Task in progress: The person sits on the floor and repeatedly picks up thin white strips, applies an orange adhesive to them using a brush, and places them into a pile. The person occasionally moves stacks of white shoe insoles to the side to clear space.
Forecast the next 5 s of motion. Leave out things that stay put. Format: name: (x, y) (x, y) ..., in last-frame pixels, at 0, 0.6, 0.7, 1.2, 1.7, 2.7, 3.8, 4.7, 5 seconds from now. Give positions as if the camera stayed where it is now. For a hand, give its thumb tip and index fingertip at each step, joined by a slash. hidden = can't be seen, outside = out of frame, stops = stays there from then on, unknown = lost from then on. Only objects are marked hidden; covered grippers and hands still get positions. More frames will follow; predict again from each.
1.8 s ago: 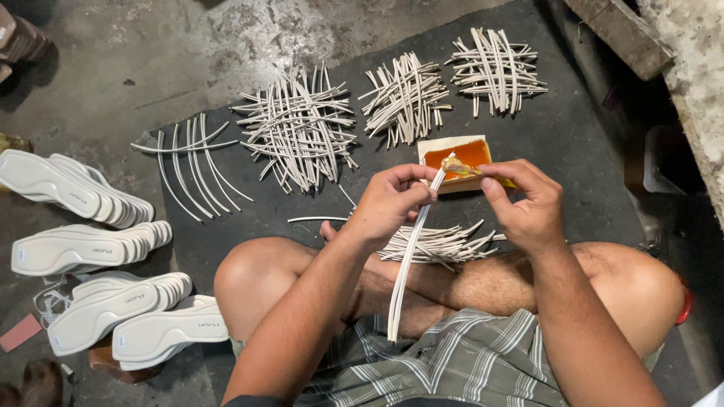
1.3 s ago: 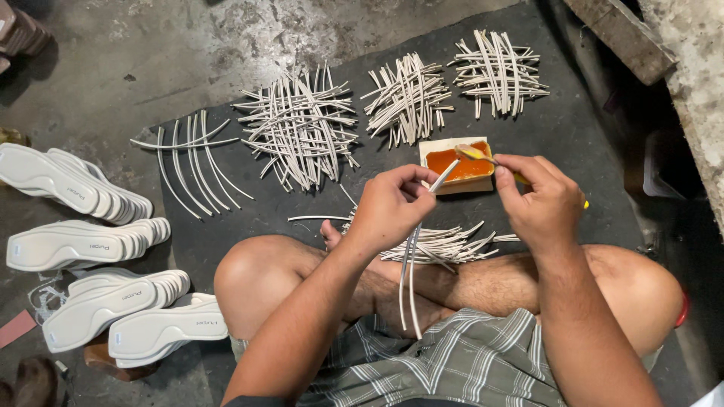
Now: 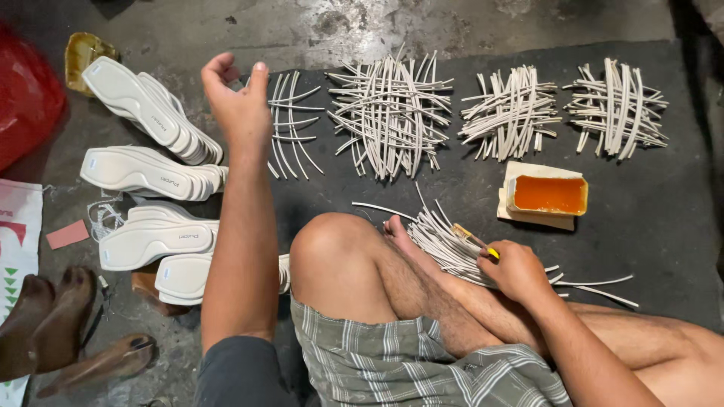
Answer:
yellow-handled glue brush: (482, 245) (573, 241) (576, 243) (582, 247) (655, 233) (634, 233) (614, 233) (539, 245) (582, 234)
small bunch of thin white strips: hidden (548, 227) (553, 228) (561, 224) (546, 280) (536, 286) (503, 293) (509, 201) (532, 191)
left hand: (260, 66)/(229, 55) (552, 215)/(549, 195) (546, 208)/(545, 193) (553, 212)/(548, 200) (554, 262)/(558, 257) (564, 257)/(563, 246) (542, 241)/(543, 227) (490, 152)/(480, 143) (542, 235)/(536, 223)
right hand: (479, 262)/(484, 254) (532, 251)/(534, 243) (537, 252)/(538, 245) (542, 261)/(542, 256) (604, 249)/(589, 229) (584, 240)/(575, 229) (612, 239)/(619, 227) (517, 256)/(505, 256) (557, 242)/(551, 237)

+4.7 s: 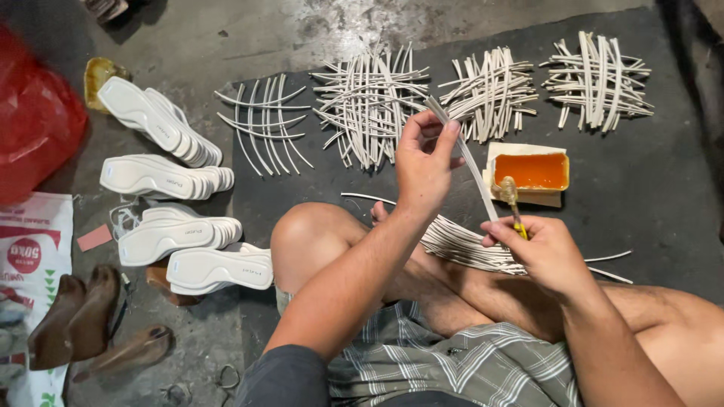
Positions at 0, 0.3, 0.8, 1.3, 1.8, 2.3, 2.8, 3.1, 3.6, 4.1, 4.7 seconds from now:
yellow-handled glue brush: (516, 216) (561, 202) (583, 202) (581, 190) (578, 193) (606, 181) (590, 176) (568, 176) (481, 217) (521, 205) (549, 193)
small bunch of thin white strips: (472, 170) (500, 159) (463, 251) (473, 250) (463, 254) (329, 126) (271, 150) (275, 149) (305, 141) stops
small bunch of thin white strips: hidden hidden hidden hidden hidden hidden hidden hidden hidden (493, 215) (496, 175)
left hand: (453, 124)/(445, 117) (509, 201)/(504, 191) (525, 224)/(527, 209) (518, 202)/(520, 187) (512, 199)/(515, 187) (301, 87)/(292, 80) (237, 140)/(230, 141) (240, 130)/(221, 142) (316, 73)/(284, 35) (440, 125)/(424, 102) (490, 165)/(482, 158)
right hand: (495, 228)/(485, 229) (536, 212)/(531, 208) (547, 211)/(546, 205) (585, 193)/(586, 182) (584, 195)/(585, 184) (607, 182)/(611, 175) (594, 182)/(598, 177) (569, 185)/(574, 181) (474, 235)/(483, 228) (501, 233)/(506, 228) (515, 217)/(516, 216)

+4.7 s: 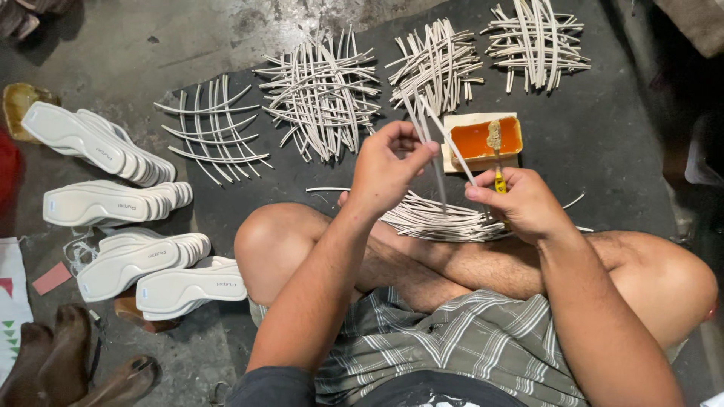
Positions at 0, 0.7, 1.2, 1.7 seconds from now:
yellow-handled glue brush: (498, 165) (553, 158) (546, 160) (510, 145)
small bunch of thin white strips: (445, 156) (466, 241) (459, 247) (443, 234)
left hand: (435, 147)/(427, 141) (478, 221)/(486, 210) (478, 201)/(478, 188) (463, 190)/(465, 178)
right hand: (471, 194)/(471, 192) (509, 187)/(497, 183) (500, 182)/(494, 182) (507, 159)/(508, 149)

